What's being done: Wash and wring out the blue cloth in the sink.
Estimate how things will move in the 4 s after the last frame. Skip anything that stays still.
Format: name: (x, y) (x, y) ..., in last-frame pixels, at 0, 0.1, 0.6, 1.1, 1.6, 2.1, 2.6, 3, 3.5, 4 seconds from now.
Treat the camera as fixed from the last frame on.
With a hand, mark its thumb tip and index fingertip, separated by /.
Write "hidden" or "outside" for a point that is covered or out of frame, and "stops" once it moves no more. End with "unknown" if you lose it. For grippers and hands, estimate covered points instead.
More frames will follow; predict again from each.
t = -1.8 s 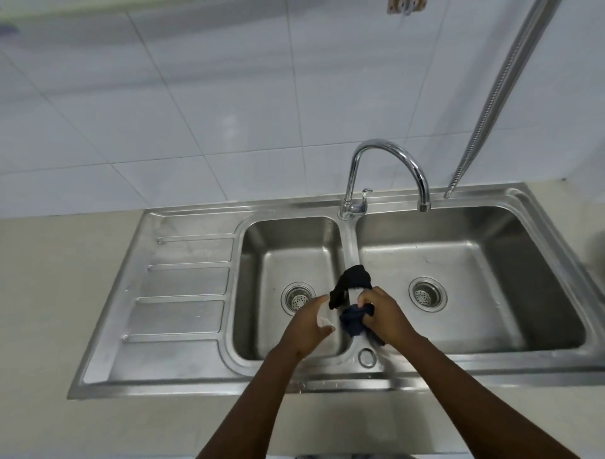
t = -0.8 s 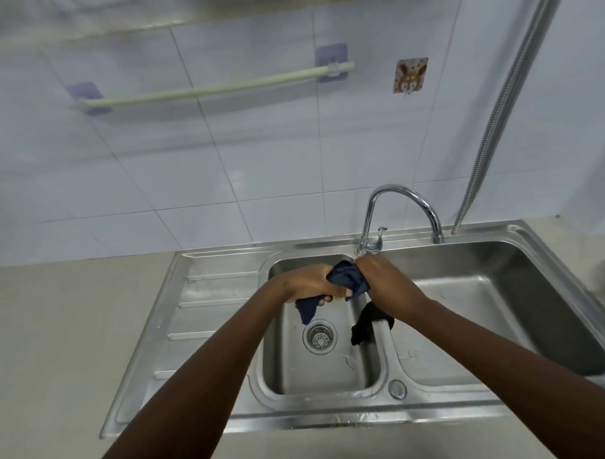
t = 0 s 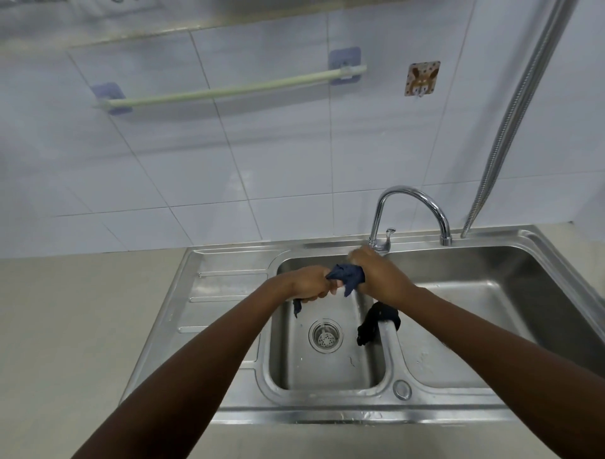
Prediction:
dark blue cloth: (345, 276) (342, 270) (344, 267) (335, 266) (338, 268) (341, 276) (343, 281) (347, 282) (353, 260) (349, 261)
left hand: (335, 284)/(333, 291) (339, 278)/(333, 288) (331, 271)/(330, 265) (329, 271)/(323, 283) (326, 270)/(322, 270) (318, 276)/(324, 275) (330, 277)/(330, 271) (322, 272)/(318, 286) (336, 258)/(332, 253) (340, 242)/(333, 250)
right hand: (350, 285)/(351, 267) (356, 276)/(346, 253) (347, 276)/(359, 274) (342, 278)/(336, 253) (338, 282)/(353, 275) (343, 295)/(352, 291) (343, 268)/(340, 282) (364, 251)/(364, 248) (347, 223)/(361, 233) (354, 215)/(356, 223)

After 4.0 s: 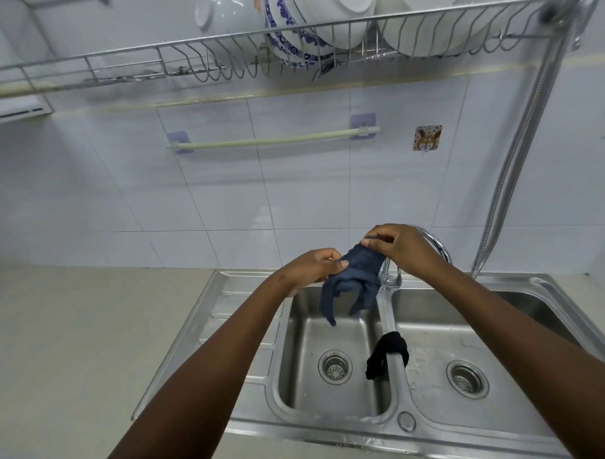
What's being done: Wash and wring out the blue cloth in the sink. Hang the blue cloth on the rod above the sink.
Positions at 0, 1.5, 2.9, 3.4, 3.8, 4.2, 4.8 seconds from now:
dark blue cloth: (355, 278) (344, 262) (337, 256) (297, 226) (269, 158) (266, 166) (262, 167)
left hand: (349, 262)/(343, 269) (293, 253)/(285, 256) (273, 224)/(271, 229) (235, 194)/(229, 204) (212, 120)/(215, 115) (220, 139)/(228, 139) (206, 142)/(207, 147)
right hand: (361, 241)/(362, 246) (400, 211)/(392, 215) (388, 204)/(384, 211) (348, 160)/(346, 166) (306, 96)/(305, 93) (299, 125)/(298, 130) (299, 135)/(303, 140)

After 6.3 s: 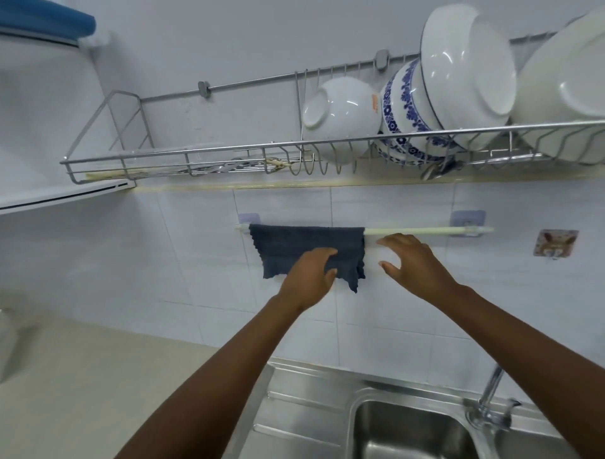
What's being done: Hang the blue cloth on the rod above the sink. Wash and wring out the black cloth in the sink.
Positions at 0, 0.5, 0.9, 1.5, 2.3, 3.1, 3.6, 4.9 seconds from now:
left hand: (336, 269)/(334, 250) (451, 394)/(451, 372) outside outside outside outside outside (481, 451)/outside
right hand: (381, 262)/(379, 242) (483, 393)/(478, 365) outside outside outside outside outside/(487, 457) outside/(485, 430)

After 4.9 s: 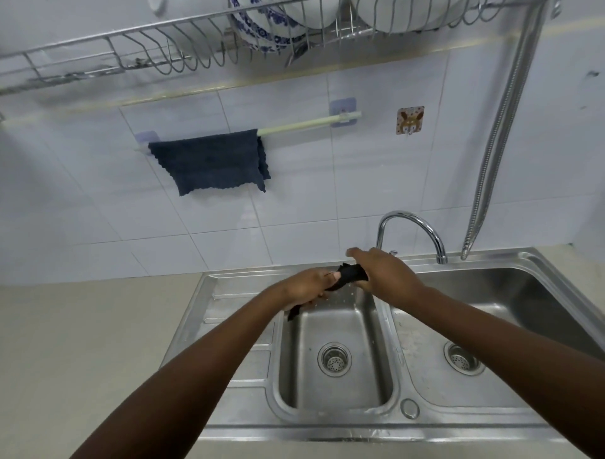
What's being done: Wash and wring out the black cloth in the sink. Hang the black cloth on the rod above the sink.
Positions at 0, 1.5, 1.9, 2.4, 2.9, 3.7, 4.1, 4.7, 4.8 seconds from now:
black cloth: (347, 275) (354, 300) (363, 292) (367, 293) (348, 245) (334, 251) (328, 256) (292, 134) (284, 129)
left hand: (340, 270)/(338, 286) (336, 291)/(338, 288) (344, 276)/(348, 281) (332, 245)/(335, 259) (281, 223)/(281, 224) (250, 221)/(258, 213) (246, 234)/(252, 240) (210, 108)/(219, 98) (212, 105)/(220, 90)
right hand: (355, 281)/(348, 260) (352, 284)/(355, 282) (348, 254)/(358, 259) (377, 249)/(377, 252) (394, 212)/(387, 213) (392, 194)/(400, 211) (380, 198)/(380, 209) (343, 59)/(339, 59) (337, 63)/(331, 62)

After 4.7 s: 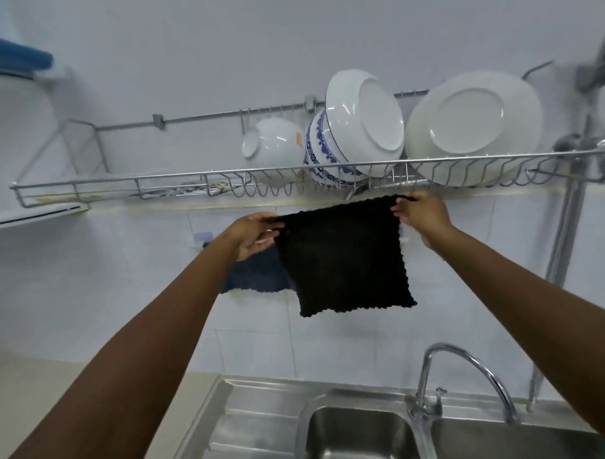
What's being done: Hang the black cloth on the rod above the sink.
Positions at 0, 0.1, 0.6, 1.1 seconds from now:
black cloth: (344, 257) (336, 251) (333, 272) (337, 270)
left hand: (271, 227)/(280, 219) (272, 223)/(282, 212) (278, 239)/(283, 239) (292, 232)/(289, 238)
right hand: (399, 201)/(395, 199) (392, 201)/(385, 199) (371, 235)/(372, 237) (362, 242)/(374, 243)

